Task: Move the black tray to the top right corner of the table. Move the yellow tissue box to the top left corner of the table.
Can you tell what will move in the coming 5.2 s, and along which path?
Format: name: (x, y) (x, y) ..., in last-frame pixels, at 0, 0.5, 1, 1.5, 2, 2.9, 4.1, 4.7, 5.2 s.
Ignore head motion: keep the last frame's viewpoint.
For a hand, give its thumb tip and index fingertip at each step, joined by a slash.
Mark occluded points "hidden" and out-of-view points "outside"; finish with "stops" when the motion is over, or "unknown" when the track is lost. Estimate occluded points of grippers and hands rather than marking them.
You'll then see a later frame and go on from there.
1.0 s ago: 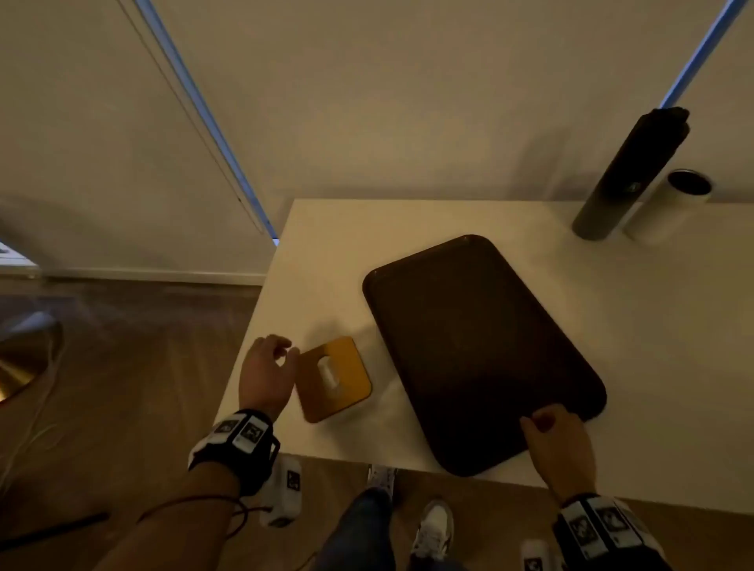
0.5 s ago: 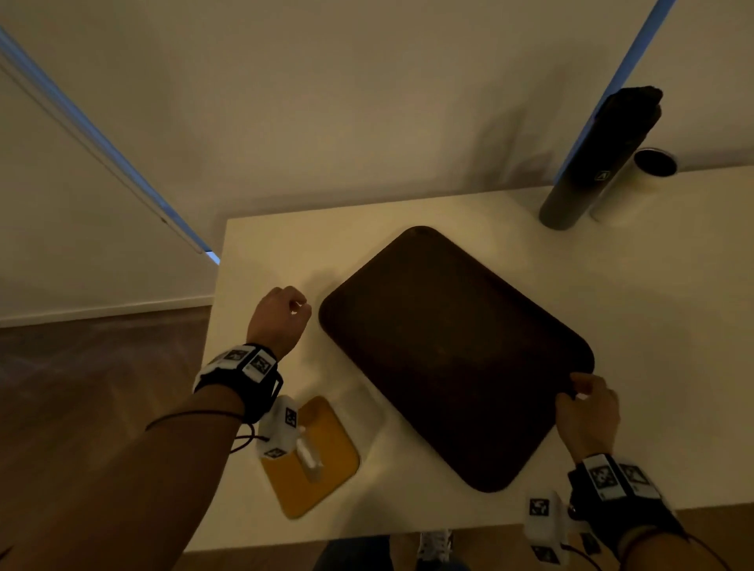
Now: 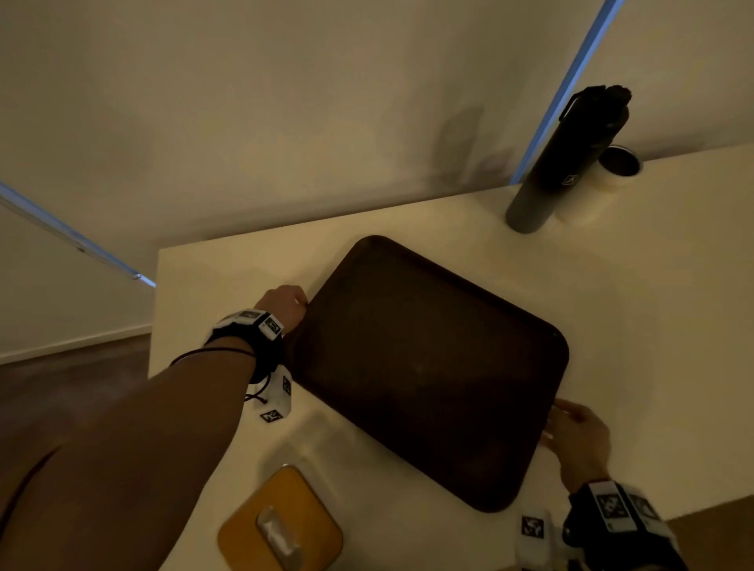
black tray: (426, 367) (409, 324) (406, 287) (404, 276) (403, 276) (407, 271) stops
yellow tissue box: (280, 532) (280, 532) (280, 532) (280, 532) (280, 532) (280, 532) (201, 337) (186, 270) (188, 257)
left hand: (300, 307)/(305, 307) (283, 317)/(289, 320) (288, 311)/(294, 313) (287, 303)/(293, 305) (287, 302)/(293, 303) (196, 477)/(207, 486) (139, 313)/(152, 324) (136, 247)/(145, 258) (133, 247)/(147, 255)
right hand: (547, 409)/(551, 401) (529, 323)/(527, 310) (505, 262)/(501, 251) (498, 245)/(492, 234) (496, 243)/(494, 234) (345, 473)/(340, 461) (228, 319)/(231, 322) (206, 259)/(212, 268) (211, 246)/(218, 254)

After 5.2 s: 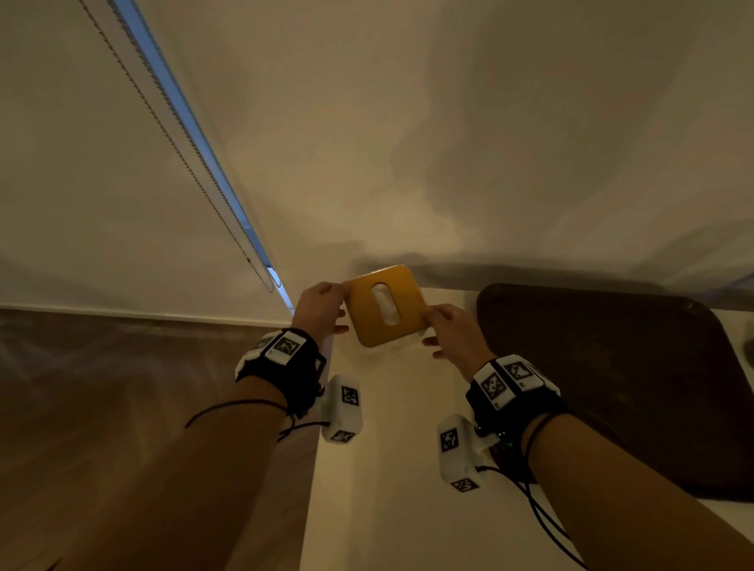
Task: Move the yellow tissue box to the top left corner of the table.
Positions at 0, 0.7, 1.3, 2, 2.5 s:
left hand: (347, 285)/(350, 293) (344, 324)/(344, 301) (339, 306)/(347, 286) stops
right hand: (426, 306)/(420, 311) (415, 310)/(408, 294) stops

